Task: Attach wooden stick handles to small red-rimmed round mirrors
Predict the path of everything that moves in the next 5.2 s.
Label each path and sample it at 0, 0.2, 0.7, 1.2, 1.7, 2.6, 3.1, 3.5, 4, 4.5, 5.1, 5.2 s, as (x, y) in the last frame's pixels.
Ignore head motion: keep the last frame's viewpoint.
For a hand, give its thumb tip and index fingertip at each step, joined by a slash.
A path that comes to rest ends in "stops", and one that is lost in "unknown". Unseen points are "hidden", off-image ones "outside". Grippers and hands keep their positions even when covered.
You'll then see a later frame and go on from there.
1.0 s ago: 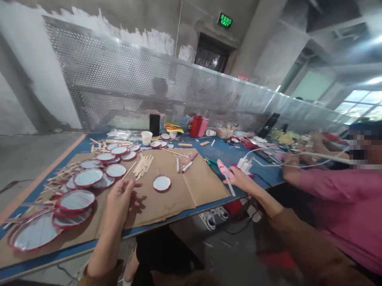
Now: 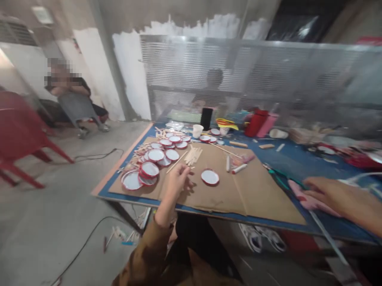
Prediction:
red-rimmed round mirror with stick handle: (209, 177) (209, 177) (209, 177) (209, 177) (209, 176) (206, 194) (204, 194) stops
left hand: (190, 166)/(190, 172) (192, 167)/(191, 172) (193, 170)/(191, 174) (194, 171)/(194, 172) (193, 172)/(192, 174) stops
right hand: (294, 178)/(304, 184) (240, 182)/(239, 183) (197, 170)/(196, 170) (198, 169)/(197, 172) (212, 177)/(219, 166) (201, 201)/(211, 176) (201, 201)/(208, 177) (199, 201)/(206, 178) stops

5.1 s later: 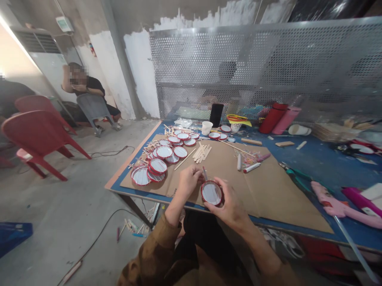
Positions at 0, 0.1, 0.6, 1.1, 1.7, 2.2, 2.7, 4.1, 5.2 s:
red-rimmed round mirror with stick handle: (211, 194) (211, 194) (211, 194) (211, 194) (224, 184) (199, 147) (175, 139) (183, 136) (183, 136)
short flat wooden stick: (203, 171) (203, 171) (203, 171) (203, 171) (218, 162) hidden hidden hidden hidden
long thin wooden stick: (238, 148) (238, 148) (238, 148) (238, 148) (238, 148) (238, 148) (238, 148) (231, 142) (220, 148)
left hand: (201, 172)/(202, 174) (200, 172)/(202, 175) (201, 172)/(202, 174) (201, 171)/(202, 174) (199, 164)/(198, 163) (193, 173)/(194, 166) (193, 172)/(196, 170) (211, 183)/(212, 179) (210, 182)/(211, 178)
right hand: (208, 201)/(214, 178) (208, 200)/(214, 178) (208, 200)/(214, 178) (208, 200)/(214, 179) (223, 190)/(229, 174) (195, 152)/(198, 142) (170, 142)/(174, 132) (238, 145)/(238, 148) (265, 157)/(260, 158)

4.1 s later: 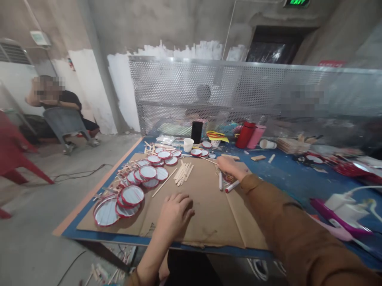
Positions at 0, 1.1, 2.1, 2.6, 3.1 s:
long thin wooden stick: (211, 160) (200, 169) (188, 180) (187, 174) (187, 174)
right hand: (218, 163)/(218, 165) (243, 173)/(239, 174) (197, 173)/(196, 175) (205, 155)/(204, 156) (202, 155)/(203, 155)

